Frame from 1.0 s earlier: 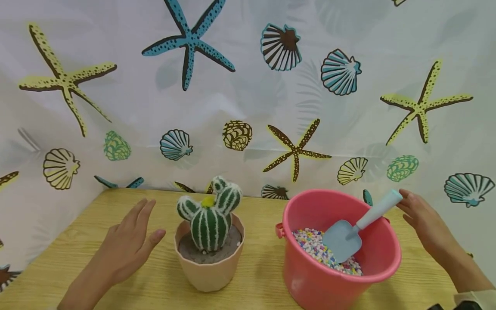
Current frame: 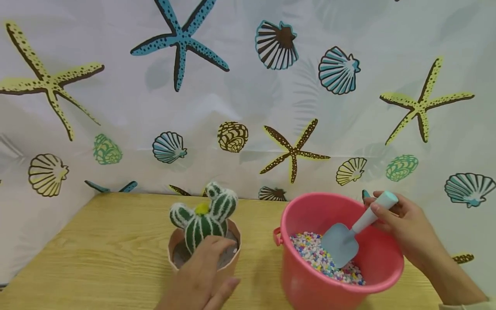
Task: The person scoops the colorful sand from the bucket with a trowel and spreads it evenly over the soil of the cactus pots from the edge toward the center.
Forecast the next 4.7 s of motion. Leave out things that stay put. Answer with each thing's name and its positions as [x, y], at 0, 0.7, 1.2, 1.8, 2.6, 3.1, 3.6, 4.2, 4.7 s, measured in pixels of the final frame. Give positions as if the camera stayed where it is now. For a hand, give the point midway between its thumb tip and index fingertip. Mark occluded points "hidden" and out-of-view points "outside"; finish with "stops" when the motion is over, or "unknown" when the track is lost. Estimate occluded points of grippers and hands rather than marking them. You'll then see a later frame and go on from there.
light blue plastic trowel: [351, 233] [358, 222] [358, 226] [350, 228] [353, 228] [356, 223] [362, 216] [364, 214] [364, 209]
pink plastic bucket: [339, 256] [341, 254] [343, 254] [343, 254] [359, 251] stops
left hand: [228, 245] [281, 224] [286, 221] [287, 224] [306, 219] [305, 218] [301, 220] [298, 223] [283, 235]
right hand: [346, 194] [351, 185] [342, 190] [342, 190] [352, 190] [361, 190] [369, 187] [375, 183] [377, 181]

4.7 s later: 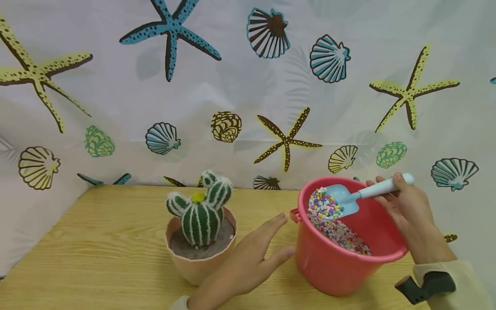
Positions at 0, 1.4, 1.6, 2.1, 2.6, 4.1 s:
light blue plastic trowel: [354, 196] [327, 192] [319, 192] [301, 191] [285, 194] [260, 202]
left hand: [276, 222] [175, 220] [177, 217] [181, 217] stops
right hand: [367, 168] [340, 163] [335, 163] [320, 164] [304, 166] [269, 168]

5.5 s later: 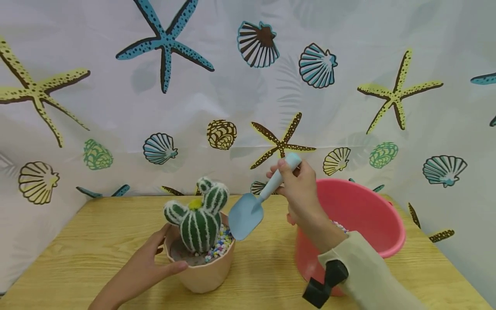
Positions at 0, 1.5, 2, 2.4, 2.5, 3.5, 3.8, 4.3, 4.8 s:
light blue plastic trowel: [259, 200] [339, 178] [352, 187] [350, 201] [350, 201] [353, 212] [362, 211] [365, 204] [365, 207]
pink plastic bucket: [345, 237] [345, 237] [345, 237] [345, 237] [345, 237] [346, 236] [356, 235] stops
left hand: [174, 230] [211, 246] [237, 237] [266, 218] [268, 218] [296, 209] [306, 210] stops
right hand: [263, 160] [348, 143] [355, 150] [344, 163] [343, 163] [343, 176] [354, 177] [352, 170] [346, 176]

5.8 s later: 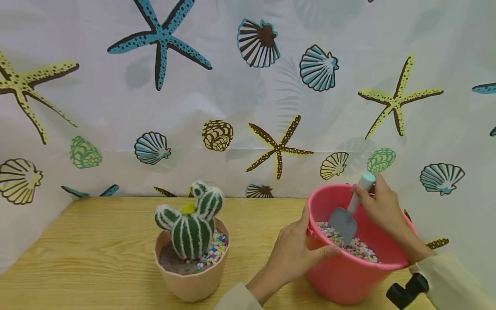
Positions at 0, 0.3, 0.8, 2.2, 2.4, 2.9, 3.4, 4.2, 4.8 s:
light blue plastic trowel: [350, 214] [346, 212] [351, 213] [362, 205] [364, 204] [361, 200] [351, 192] [322, 192] [303, 200]
left hand: [306, 216] [305, 215] [306, 215] [294, 232] [287, 246] [247, 254] [205, 250] [159, 236] [167, 229]
right hand: [336, 181] [342, 176] [353, 180] [365, 176] [365, 176] [366, 174] [358, 169] [333, 168] [314, 175]

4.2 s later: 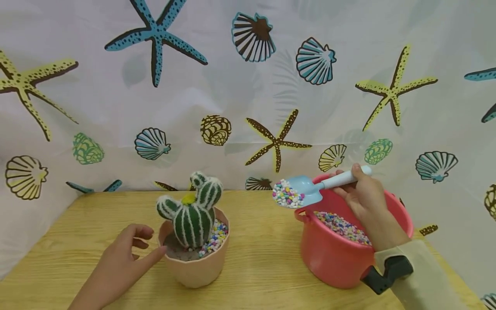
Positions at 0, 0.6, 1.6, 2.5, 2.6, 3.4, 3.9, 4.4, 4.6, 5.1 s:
light blue plastic trowel: [319, 187] [299, 194] [279, 197] [268, 198] [268, 199] [256, 206] [249, 208] [248, 199] [241, 195] [241, 203]
left hand: [158, 229] [166, 223] [176, 231] [173, 237] stops
right hand: [330, 162] [310, 169] [294, 170] [282, 170] [281, 170] [267, 175] [255, 171] [246, 160] [242, 160] [238, 165]

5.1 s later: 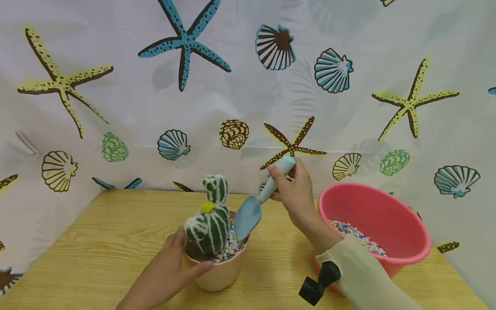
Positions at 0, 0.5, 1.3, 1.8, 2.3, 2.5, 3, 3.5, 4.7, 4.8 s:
light blue plastic trowel: [259, 202] [259, 204] [274, 195] [304, 188] [337, 184] [353, 184] [385, 195] [393, 211] [387, 224] [385, 225]
left hand: [193, 232] [193, 231] [189, 237] [195, 249] [222, 253] [234, 253] [271, 247] [296, 227] [316, 211] [317, 211]
right hand: [258, 165] [255, 165] [276, 158] [306, 153] [340, 150] [359, 151] [390, 162] [387, 177] [369, 186] [369, 187]

